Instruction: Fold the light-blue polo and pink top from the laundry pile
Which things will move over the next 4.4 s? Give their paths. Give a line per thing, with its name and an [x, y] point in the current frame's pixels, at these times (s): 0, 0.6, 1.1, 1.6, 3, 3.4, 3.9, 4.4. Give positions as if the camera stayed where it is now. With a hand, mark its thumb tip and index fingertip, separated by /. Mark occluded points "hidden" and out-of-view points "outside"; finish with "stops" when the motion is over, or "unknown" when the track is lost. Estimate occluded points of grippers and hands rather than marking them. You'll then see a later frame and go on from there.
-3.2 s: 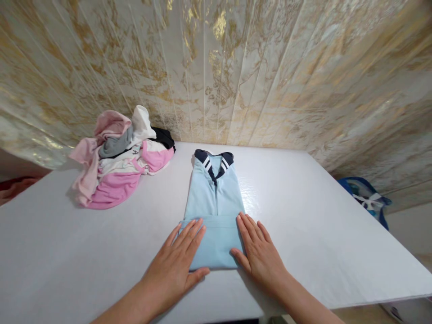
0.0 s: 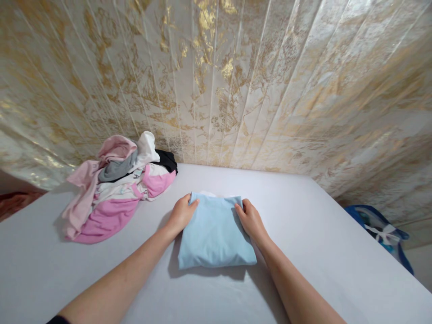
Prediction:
light-blue polo shirt: [216, 231] [217, 223] [217, 221] [218, 216] [218, 221] stops
left hand: [199, 199]/[198, 202] [199, 193]/[195, 197] [197, 193]/[196, 197] [198, 192]/[196, 192] [195, 243]/[192, 225] [195, 243]/[196, 232] [189, 242]/[192, 229] [196, 201]/[193, 202]
right hand: [237, 205]/[241, 211] [240, 203]/[241, 207] [237, 205]/[241, 209] [237, 201]/[240, 203] [248, 245]/[245, 226] [249, 243]/[245, 234] [250, 246]/[242, 239] [242, 208]/[241, 210]

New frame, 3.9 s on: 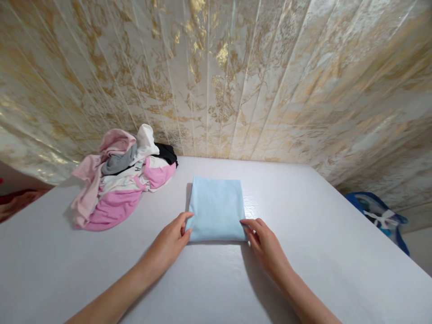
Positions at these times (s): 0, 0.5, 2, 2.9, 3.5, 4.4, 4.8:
left hand: [191, 227]/[193, 216] [197, 190]/[194, 192] [195, 193]/[192, 194] [196, 191]/[193, 191] [206, 191]/[203, 177] [217, 188]/[217, 180] [201, 182]/[199, 176]
right hand: [248, 229]/[241, 224] [241, 196]/[240, 198] [239, 197]/[241, 200] [239, 195]/[242, 193] [234, 197]/[235, 183] [229, 193]/[231, 180] [236, 190]/[241, 180]

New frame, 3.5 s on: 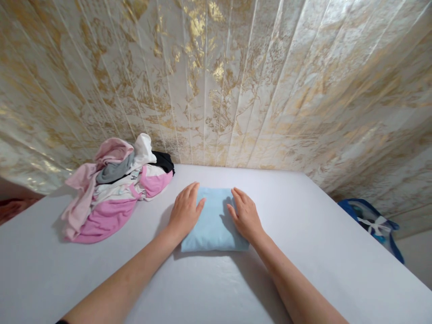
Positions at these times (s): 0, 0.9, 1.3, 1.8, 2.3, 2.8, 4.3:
light-blue polo shirt: [215, 220] [215, 222] [214, 221] [214, 221] [216, 223] [224, 209] [217, 220]
left hand: [203, 200]/[200, 186] [214, 197]/[214, 189] [198, 190]/[196, 185] [201, 192]/[195, 197] [216, 196]/[213, 198] [191, 178]/[195, 177] [203, 199]/[202, 187]
right hand: [230, 206]/[231, 191] [226, 202]/[228, 189] [233, 198]/[237, 188] [205, 214]/[205, 204] [212, 200]/[211, 195] [235, 186]/[230, 185] [211, 189]/[211, 185]

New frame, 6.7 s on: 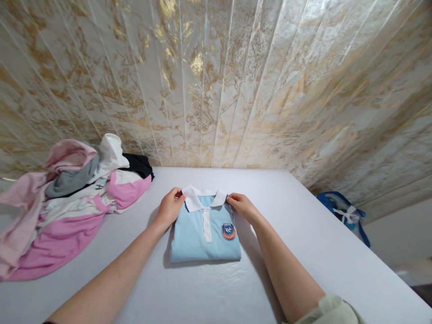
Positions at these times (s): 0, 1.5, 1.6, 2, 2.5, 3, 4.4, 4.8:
left hand: [186, 195]/[184, 197] [223, 234]/[223, 235] [222, 233]/[223, 236] [221, 226]/[221, 234] [235, 248]/[227, 242] [229, 245]/[228, 242] [235, 247]/[234, 225] [229, 219]/[230, 217]
right hand: [227, 201]/[228, 205] [233, 218]/[235, 220] [233, 218]/[235, 221] [230, 214]/[233, 217] [232, 213]/[236, 217] [232, 208]/[233, 210] [239, 204]/[233, 203] [241, 208]/[238, 206]

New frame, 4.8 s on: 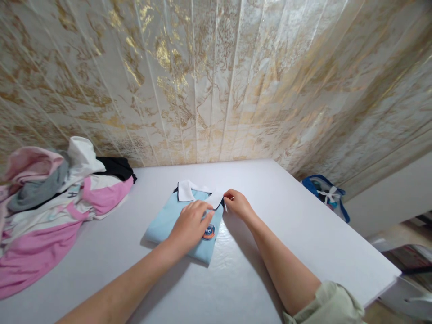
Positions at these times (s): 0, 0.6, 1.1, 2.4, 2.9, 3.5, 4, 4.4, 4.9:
light-blue polo shirt: [187, 223] [188, 223] [187, 226] [187, 225] [187, 225] [188, 224] [189, 224] [198, 232] [201, 236]
left hand: [213, 211]/[214, 210] [217, 187]/[213, 190] [211, 185]/[208, 188] [217, 192]/[214, 189] [216, 200]/[219, 190] [221, 234]/[224, 228] [211, 239]/[215, 230] [182, 238]/[186, 234] [166, 207]/[174, 207]
right hand: [228, 200]/[224, 198] [227, 194]/[224, 192] [219, 191]/[219, 192] [224, 193]/[227, 195] [227, 197]/[227, 197] [231, 199]/[228, 198] [228, 194]/[227, 196] [210, 198]/[205, 198] [176, 201]/[181, 204]

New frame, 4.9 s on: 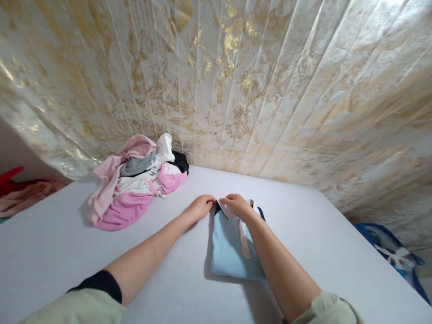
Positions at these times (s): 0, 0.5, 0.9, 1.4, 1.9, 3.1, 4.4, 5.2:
left hand: [211, 203]/[217, 206] [216, 201]/[216, 207] [217, 206]/[216, 210] [216, 206]/[215, 209] [214, 202]/[213, 206] [217, 209]/[215, 208] [222, 209]/[220, 193] [216, 251]/[221, 234]
right hand: [220, 201]/[224, 205] [227, 198]/[231, 201] [223, 198]/[222, 193] [225, 197]/[223, 194] [225, 201]/[219, 195] [234, 232]/[228, 219] [246, 224]/[244, 213] [242, 214]/[242, 215]

